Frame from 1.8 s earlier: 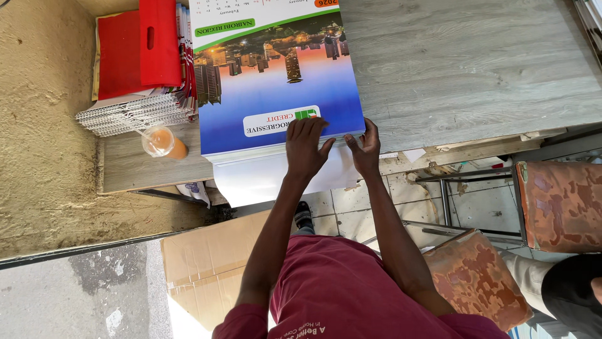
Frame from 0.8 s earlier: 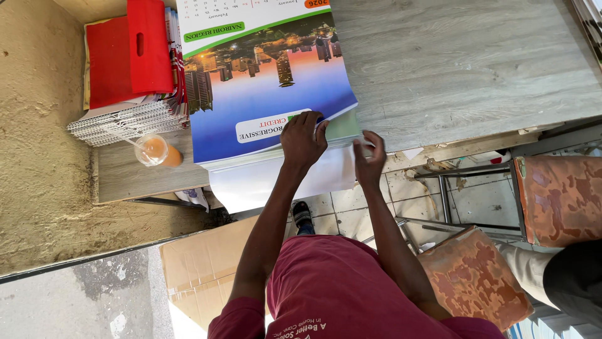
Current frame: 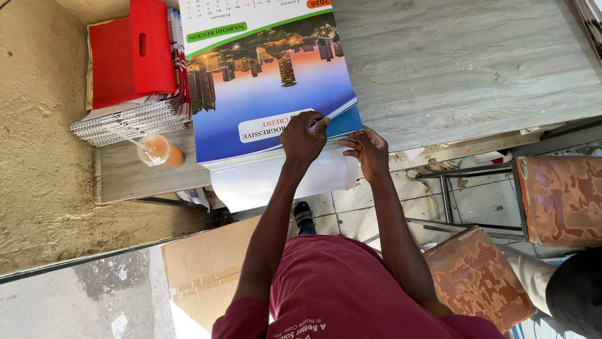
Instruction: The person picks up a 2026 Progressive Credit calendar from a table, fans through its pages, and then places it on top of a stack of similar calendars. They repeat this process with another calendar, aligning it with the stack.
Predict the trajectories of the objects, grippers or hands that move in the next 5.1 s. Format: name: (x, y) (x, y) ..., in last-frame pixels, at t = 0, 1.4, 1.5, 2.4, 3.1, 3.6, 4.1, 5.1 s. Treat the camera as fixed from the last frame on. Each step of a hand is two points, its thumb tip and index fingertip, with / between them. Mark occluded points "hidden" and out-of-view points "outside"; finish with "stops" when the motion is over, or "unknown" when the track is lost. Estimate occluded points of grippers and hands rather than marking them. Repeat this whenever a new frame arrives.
2026 Progressive Credit calendar: (268, 62) (270, 62) (269, 62) (259, 57) (257, 56) (245, 52) (252, 53) (274, 65)
left hand: (328, 118)/(323, 118) (332, 129)/(325, 124) (331, 125)/(324, 122) (281, 98)/(278, 93) (278, 107)/(281, 94) (268, 107)/(265, 103) (271, 103)/(268, 99) (307, 127)/(311, 116)
right hand: (358, 133)/(354, 129) (360, 134)/(359, 129) (370, 129)/(370, 126) (298, 79)/(299, 52) (297, 84)/(299, 61) (285, 51)/(286, 21) (285, 50)/(289, 38) (362, 144)/(366, 126)

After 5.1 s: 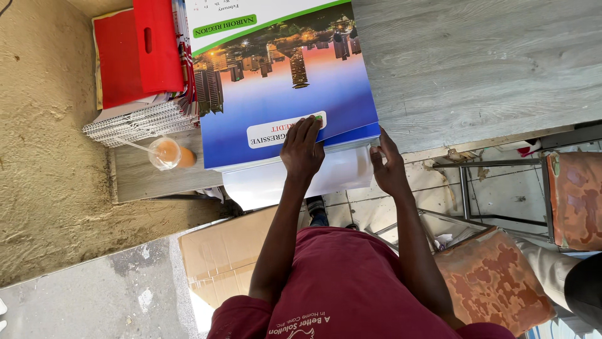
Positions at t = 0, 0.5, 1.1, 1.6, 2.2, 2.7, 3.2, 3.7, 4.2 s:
left hand: (316, 132)/(320, 120) (315, 135)/(321, 121) (317, 135)/(322, 121) (316, 136)/(322, 121) (316, 136)/(322, 122) (316, 136)/(322, 122) (316, 135)/(322, 123) (337, 141)/(323, 126) (303, 115)/(300, 113)
right hand: (375, 150)/(379, 129) (377, 145)/(381, 126) (377, 144)/(382, 127) (378, 143)/(381, 123) (375, 144)/(379, 124) (370, 145)/(376, 121) (368, 147)/(376, 121) (362, 128)/(368, 101) (342, 113)/(339, 105)

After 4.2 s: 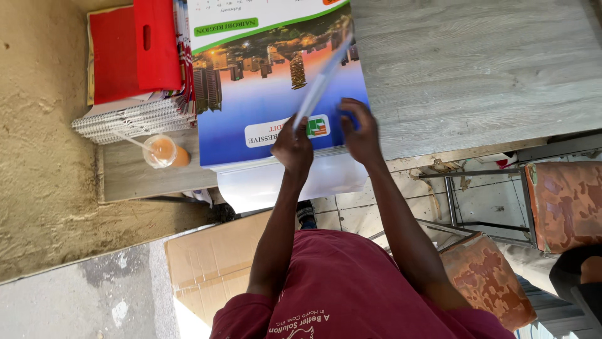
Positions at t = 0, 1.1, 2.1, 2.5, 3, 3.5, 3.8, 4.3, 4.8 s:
left hand: (304, 116)/(302, 114) (304, 119)/(301, 117) (200, 132)/(204, 131) (197, 129)/(201, 128) (187, 118)/(204, 118) (195, 126)/(206, 123) (213, 125)/(205, 117) (194, 106)/(203, 103) (185, 44)/(196, 56)
right hand: (343, 115)/(340, 108) (336, 74)/(332, 80) (380, 95)/(354, 96) (383, 93)/(357, 95) (378, 89)/(354, 94) (365, 97)/(366, 99) (349, 106)/(359, 100) (370, 63)/(343, 74) (351, 3)/(356, 14)

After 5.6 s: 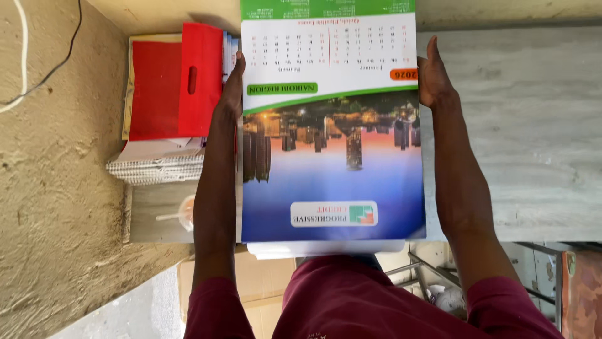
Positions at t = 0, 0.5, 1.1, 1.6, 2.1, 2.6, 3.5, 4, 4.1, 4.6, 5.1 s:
2026 Progressive Credit calendar: (331, 118) (333, 119) (333, 120) (333, 118) (334, 118) (335, 123) (336, 150) (337, 155) (337, 153) (337, 156) (338, 163)
stack of Progressive Credit calendars: (331, 125) (334, 125) (334, 125) (333, 125) (334, 129) (335, 137) (335, 168) (335, 177) (335, 174) (335, 173) (337, 181)
left hand: (238, 53)/(254, 51) (245, 25)/(247, 30) (235, 17)/(239, 20) (237, 48)/(264, 48) (231, 83)/(241, 78) (230, 133)/(242, 130) (243, 205)/(253, 186) (245, 216)/(242, 191) (233, 219)/(235, 193) (234, 245)/(227, 216) (233, 256)/(221, 236)
right hand: (436, 38)/(390, 55) (414, 11)/(390, 24) outside/(392, 8) (442, 36)/(410, 59) (427, 59)/(412, 58) (442, 120)/(409, 129) (439, 197)/(408, 187) (433, 212)/(427, 191) (444, 211)/(425, 188) (438, 233)/(449, 215) (440, 242)/(448, 224)

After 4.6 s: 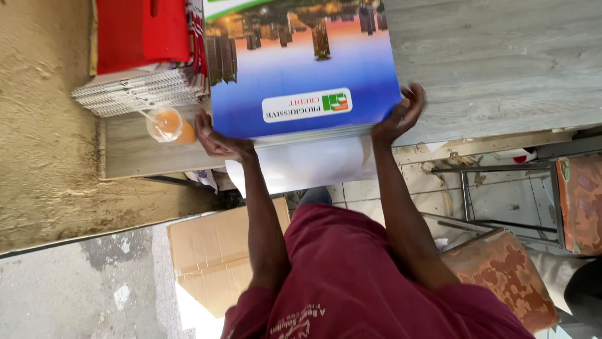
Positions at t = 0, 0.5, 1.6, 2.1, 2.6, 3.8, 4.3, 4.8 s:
2026 Progressive Credit calendar: (299, 40) (300, 42) (298, 31) (297, 43) (299, 55) (299, 61) stops
stack of Progressive Credit calendars: (301, 63) (302, 67) (301, 53) (299, 70) (302, 83) (303, 87) stops
left hand: (202, 140)/(195, 121) (201, 151)/(189, 137) (190, 143)/(181, 122) (180, 104)/(184, 110) (209, 92)/(210, 96) (217, 99)/(223, 101) stops
right hand: (411, 107)/(422, 91) (414, 114)/(422, 99) (389, 105)/(409, 80) (422, 81)/(419, 73) (400, 73)/(402, 80) (395, 103)/(389, 88) (382, 127)/(386, 109) (382, 126)/(386, 109)

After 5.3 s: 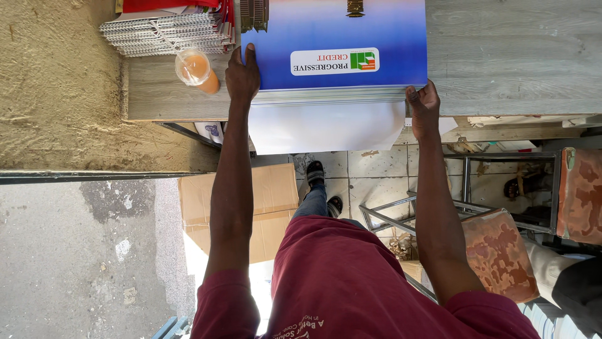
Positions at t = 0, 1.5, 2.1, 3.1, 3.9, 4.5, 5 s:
left hand: (249, 43)/(253, 52) (249, 45)/(252, 51) (245, 42)/(247, 47) (250, 44)/(256, 52) (245, 44)/(253, 49) (245, 42)/(248, 51) (240, 20)/(242, 26)
right hand: (409, 89)/(414, 72) (425, 89)/(416, 71) (431, 37)/(432, 48) (411, 59)/(408, 52) (417, 38)/(415, 48) (428, 35)/(426, 46) (447, 2)/(404, 27)

